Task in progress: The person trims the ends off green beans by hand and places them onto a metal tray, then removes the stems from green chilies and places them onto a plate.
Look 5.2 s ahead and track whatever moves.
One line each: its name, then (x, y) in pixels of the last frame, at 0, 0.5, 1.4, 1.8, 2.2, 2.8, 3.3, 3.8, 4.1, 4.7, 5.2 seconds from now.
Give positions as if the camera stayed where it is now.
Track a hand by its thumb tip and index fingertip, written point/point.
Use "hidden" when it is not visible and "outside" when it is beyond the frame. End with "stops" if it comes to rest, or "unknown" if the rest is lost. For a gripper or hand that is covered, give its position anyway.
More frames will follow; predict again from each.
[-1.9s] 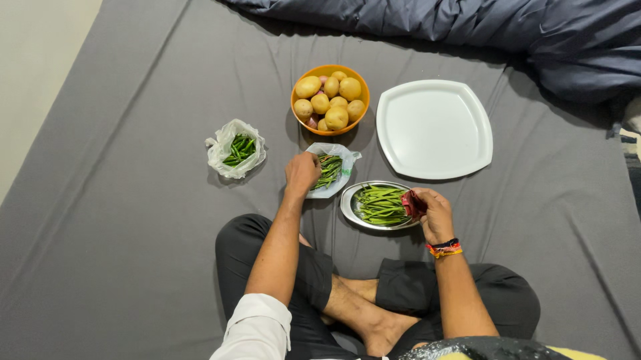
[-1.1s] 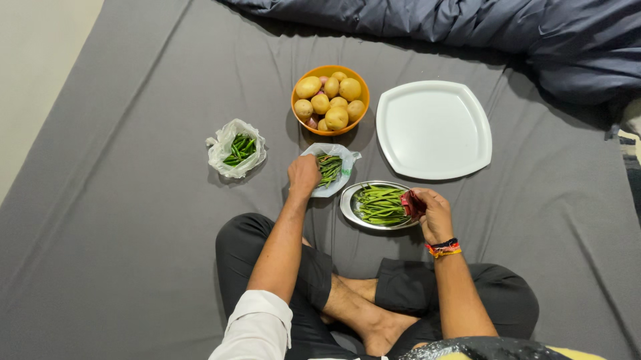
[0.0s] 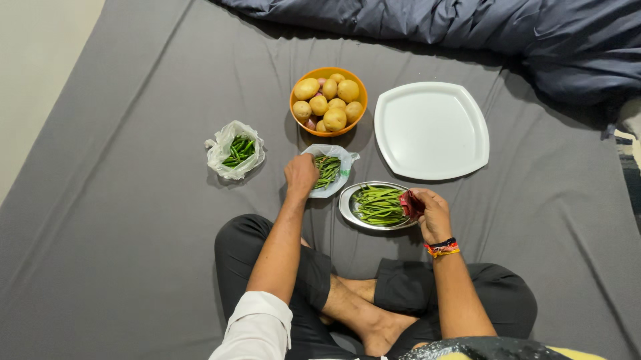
red peel scraps: (411, 205) (409, 204) (390, 210) (389, 212) (391, 210) (388, 213) (388, 209) (388, 208) (388, 208) (394, 201) (386, 211)
left hand: (312, 164)/(313, 162) (313, 167)/(312, 165) (378, 201)/(379, 197) (384, 203)/(387, 195) (382, 204)/(383, 196) (382, 203)/(383, 197) (380, 198)/(380, 193) (379, 198)/(378, 193) (380, 197)/(381, 192) (378, 193)/(382, 182) (381, 202)/(379, 197)
right hand: (418, 192)/(411, 192) (417, 191)/(411, 193) (396, 197)/(387, 198) (391, 201)/(388, 197) (395, 198)/(392, 196) (390, 202)/(388, 198) (387, 201)/(385, 198) (389, 201)/(386, 198) (389, 198)/(386, 196) (405, 193)/(394, 191) (389, 199)/(384, 198)

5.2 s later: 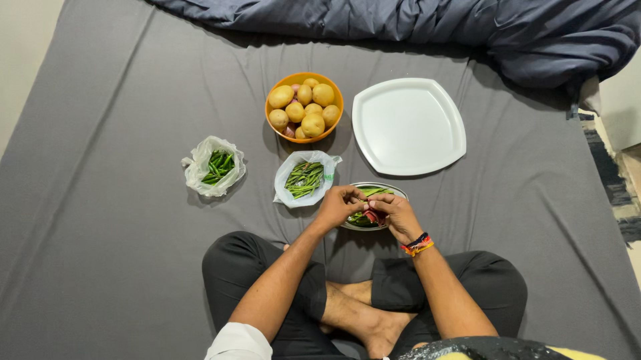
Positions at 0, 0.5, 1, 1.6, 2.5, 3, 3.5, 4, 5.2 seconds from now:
red peel scraps: (373, 214) (373, 211) (373, 213) (371, 212) (390, 202) (392, 201) (393, 201) (391, 204) (389, 205)
green bean: (365, 202) (366, 199) (366, 203) (364, 201) (367, 216) hidden hidden hidden hidden
left hand: (366, 205)/(363, 200) (360, 198)/(359, 198) (364, 202)/(362, 199) (361, 200)/(356, 180) (371, 218)/(366, 211) (339, 184)/(337, 179) (285, 172)/(273, 166) (290, 168)/(283, 166) (300, 164)/(304, 153)
right hand: (374, 202)/(369, 201) (377, 198)/(372, 198) (378, 196)/(371, 200) (373, 202)/(370, 200) (392, 193)/(391, 191) (398, 189)/(392, 190) (399, 189)/(392, 191) (396, 190)/(390, 193) (393, 191)/(387, 193)

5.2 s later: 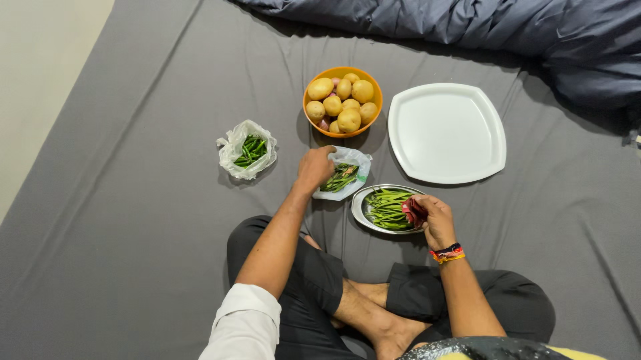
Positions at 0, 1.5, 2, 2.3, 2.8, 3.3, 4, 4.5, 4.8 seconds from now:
red peel scraps: (414, 211) (412, 212) (404, 211) (396, 215) (396, 216) (393, 218) (399, 214) stops
green bean: hidden hidden (355, 178) (394, 214) (386, 204) (389, 205) (390, 201) stops
left hand: (328, 161)/(334, 151) (334, 168)/(333, 165) (352, 178)/(352, 178) (383, 210)/(384, 209) (384, 199)/(383, 200) (388, 203)/(386, 203) (387, 194)/(385, 197) stops
right hand: (420, 197)/(413, 199) (420, 198)/(413, 200) (415, 198)/(404, 199) (408, 201)/(394, 202) (398, 206)/(392, 203) (394, 207)/(391, 206) (401, 203)/(398, 202) stops

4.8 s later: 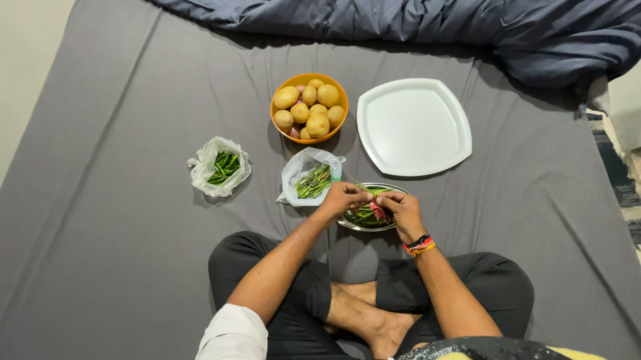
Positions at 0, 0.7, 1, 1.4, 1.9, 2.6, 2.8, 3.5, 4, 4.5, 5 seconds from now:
red peel scraps: (380, 210) (381, 209) (378, 210) (374, 213) (372, 217) (396, 202) (403, 198) (403, 198) (393, 193) (397, 191) (399, 192)
green bean: (374, 198) (358, 191) (375, 209) (363, 201) (366, 205) (354, 188) (369, 200) hidden hidden hidden hidden
left hand: (368, 194)/(367, 197) (357, 186)/(356, 189) (362, 202)/(363, 203) (359, 198)/(359, 197) (363, 202)/(363, 201) (351, 185)/(353, 185) (368, 199)/(365, 196) (347, 188)/(337, 175) (401, 303)/(402, 268) (392, 309)/(393, 269) (394, 324)/(394, 277)
right hand: (380, 197)/(377, 197) (383, 197)/(377, 199) (386, 197)/(378, 198) (377, 202)/(370, 201) (373, 204)/(369, 203) (400, 192)/(397, 192) (408, 188)/(406, 186) (407, 187)/(405, 186) (398, 182)/(394, 183) (402, 180)/(398, 180) (403, 183)/(400, 183)

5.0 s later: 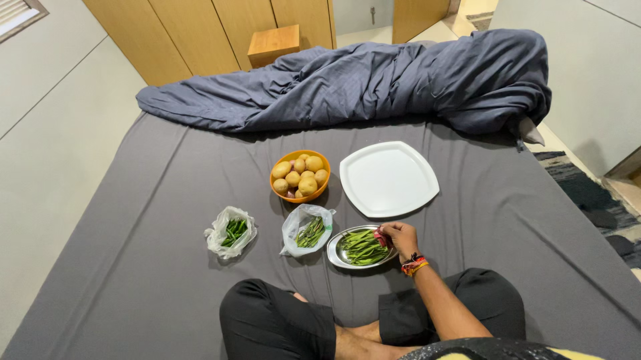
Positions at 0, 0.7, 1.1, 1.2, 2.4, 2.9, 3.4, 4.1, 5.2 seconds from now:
red peel scraps: (382, 237) (378, 240) (378, 239) (377, 239) (379, 244) (386, 235) (393, 226) (414, 217) (433, 210)
left hand: (373, 335)/(365, 291) (359, 272)/(356, 236) (342, 251)/(356, 220) (342, 251)/(355, 222) (330, 245)/(328, 248) (326, 246)/(322, 252) (332, 247)/(334, 246) (332, 251)/(330, 246) outside
right hand: (383, 228)/(381, 229) (380, 229)/(375, 231) (381, 227)/(373, 231) (381, 226)/(373, 229) (377, 242)/(376, 241) (368, 235)/(371, 234) (395, 225)/(395, 220) (415, 216)/(415, 211) (438, 208)/(435, 201)

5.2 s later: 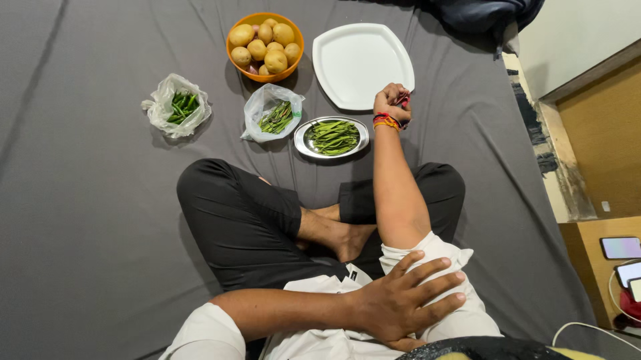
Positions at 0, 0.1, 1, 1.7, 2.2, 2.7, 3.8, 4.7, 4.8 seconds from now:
translucent plastic bag of green beans: (272, 113) (272, 113) (272, 113) (280, 107) (283, 113) (277, 96) (88, 269) hidden hidden
oval metal tray: (332, 137) (332, 137) (332, 137) (332, 137) (332, 137) (332, 137) (332, 137) (357, 134) (373, 131)
red peel scraps: (405, 101) (407, 100) (355, 122) (358, 119) (364, 120) (361, 117) (359, 125) (391, 133) (407, 131)
left hand: (431, 345)/(456, 298) (430, 347)/(463, 297) (253, 100)/(237, 92) (263, 100)/(265, 92) (271, 110)/(273, 107) (273, 102)/(272, 102) (99, 261)/(88, 279) (321, 134)/(322, 133) (339, 133)/(339, 133)
right hand: (410, 100)/(409, 91) (415, 97)/(413, 88) (355, 115)/(350, 113) (360, 111)/(355, 111) (367, 112)/(365, 111) (365, 108)/(362, 107) (361, 114)/(358, 114) (390, 131)/(395, 128) (409, 122)/(411, 124)

